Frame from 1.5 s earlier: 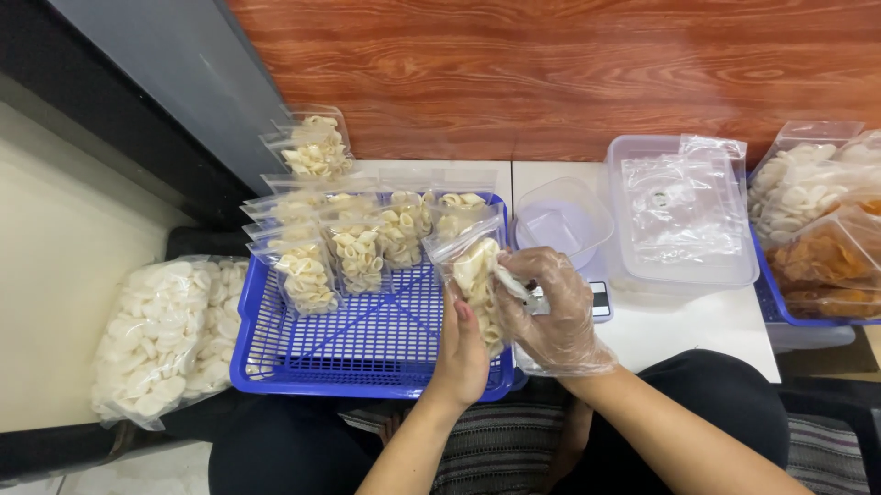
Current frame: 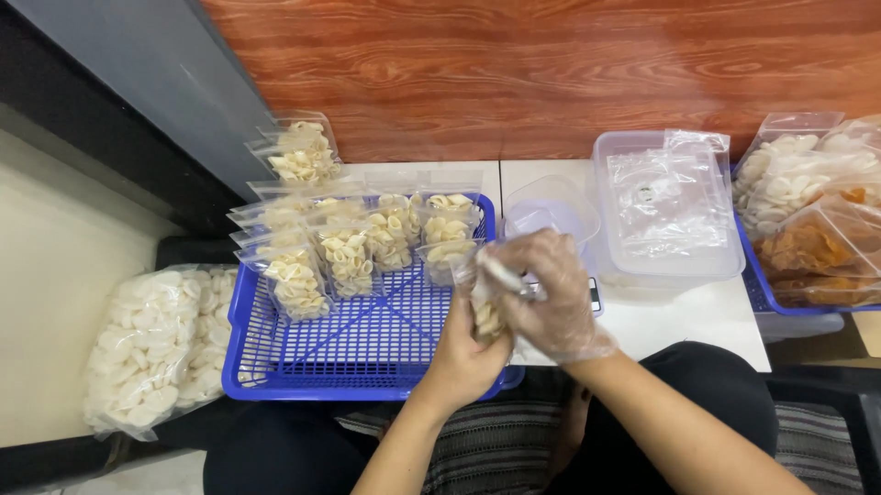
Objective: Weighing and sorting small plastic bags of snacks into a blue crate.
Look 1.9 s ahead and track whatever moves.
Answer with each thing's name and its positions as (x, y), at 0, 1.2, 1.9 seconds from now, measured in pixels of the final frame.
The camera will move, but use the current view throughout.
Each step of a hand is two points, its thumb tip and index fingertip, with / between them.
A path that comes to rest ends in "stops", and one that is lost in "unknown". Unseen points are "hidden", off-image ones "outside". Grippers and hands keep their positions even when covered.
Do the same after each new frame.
small clear bag of pale ring snacks: (482, 302) (448, 309) (392, 296)
folded white tissue: (504, 275) (487, 303) (464, 334)
left hand: (518, 335)/(501, 262) (469, 309)/(474, 258) (398, 315)/(408, 234)
right hand: (486, 270)/(489, 264) (473, 311)/(475, 298) (443, 331)/(451, 322)

